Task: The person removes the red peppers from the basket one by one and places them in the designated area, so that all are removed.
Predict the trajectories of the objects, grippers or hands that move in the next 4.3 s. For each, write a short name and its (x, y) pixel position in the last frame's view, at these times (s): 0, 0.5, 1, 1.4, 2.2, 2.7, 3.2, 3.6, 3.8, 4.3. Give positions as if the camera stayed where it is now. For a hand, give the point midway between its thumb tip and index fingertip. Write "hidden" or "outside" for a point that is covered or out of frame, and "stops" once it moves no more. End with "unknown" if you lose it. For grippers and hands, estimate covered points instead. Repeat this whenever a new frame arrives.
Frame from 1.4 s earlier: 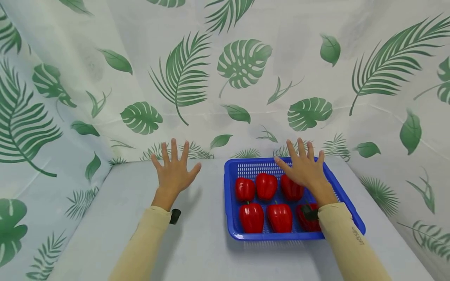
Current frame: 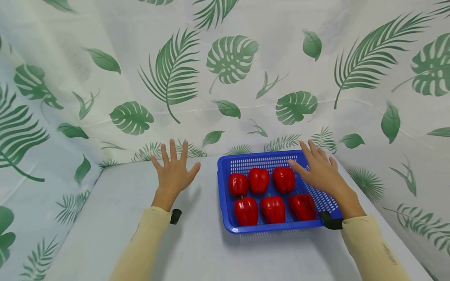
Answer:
left hand: (200, 152) (202, 151) (208, 146) (215, 139) (241, 144) (245, 153) (249, 162) (254, 170) (256, 173) (256, 176)
right hand: (303, 152) (321, 160) (329, 176) (331, 187) (330, 187) (329, 187) (329, 187) stops

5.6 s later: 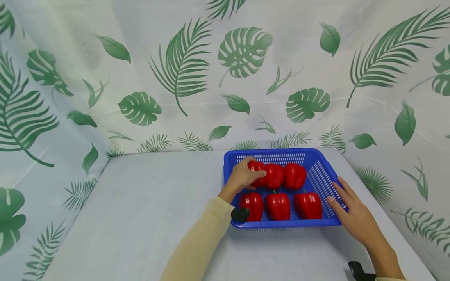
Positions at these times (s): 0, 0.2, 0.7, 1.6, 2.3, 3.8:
red bell pepper: (257, 174) (256, 173) (251, 170) (229, 160) (211, 161) (207, 177)
left hand: (267, 167) (268, 166) (263, 162) (241, 152) (222, 153) (217, 171)

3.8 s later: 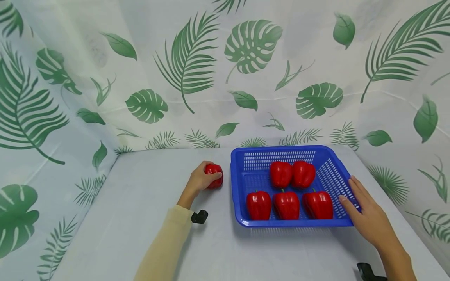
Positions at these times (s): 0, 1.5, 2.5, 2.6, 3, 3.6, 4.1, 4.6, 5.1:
red bell pepper: (259, 206) (259, 206) (259, 206) (259, 206) (259, 206) (259, 206) (264, 208) (272, 205) (274, 204)
left hand: (224, 169) (219, 149) (248, 147) (252, 148) (261, 156) (269, 174) (274, 185) (281, 193) (285, 198)

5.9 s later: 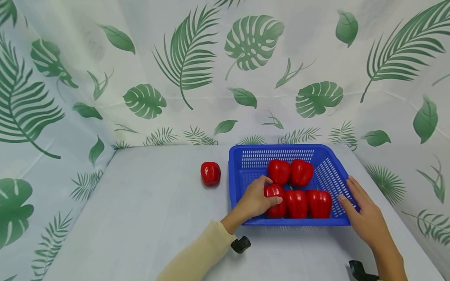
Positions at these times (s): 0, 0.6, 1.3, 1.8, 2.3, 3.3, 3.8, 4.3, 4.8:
red bell pepper: (275, 201) (272, 192) (272, 186) (261, 176) (235, 168) (210, 167) (208, 179) (211, 187) (214, 188)
left hand: (283, 191) (280, 181) (281, 178) (269, 172) (242, 167) (215, 169) (215, 182) (217, 191) (218, 193)

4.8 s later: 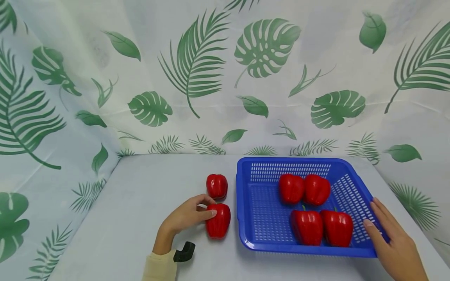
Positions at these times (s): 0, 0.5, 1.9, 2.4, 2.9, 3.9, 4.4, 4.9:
left hand: (224, 209) (219, 197) (257, 156) (278, 153) (292, 156) (296, 166) (296, 170) (300, 177)

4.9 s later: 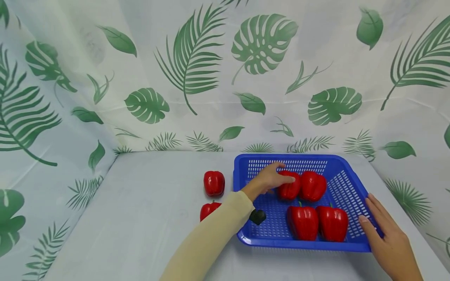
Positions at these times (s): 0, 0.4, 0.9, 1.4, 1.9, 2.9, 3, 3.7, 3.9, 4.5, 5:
red bell pepper: (288, 186) (288, 185) (288, 185) (288, 185) (286, 186) (280, 176) (278, 175) (264, 168) (259, 166) (237, 164) (225, 167)
left hand: (297, 174) (297, 178) (296, 179) (295, 178) (294, 178) (287, 167) (286, 166) (270, 158) (265, 156) (245, 154) (232, 155)

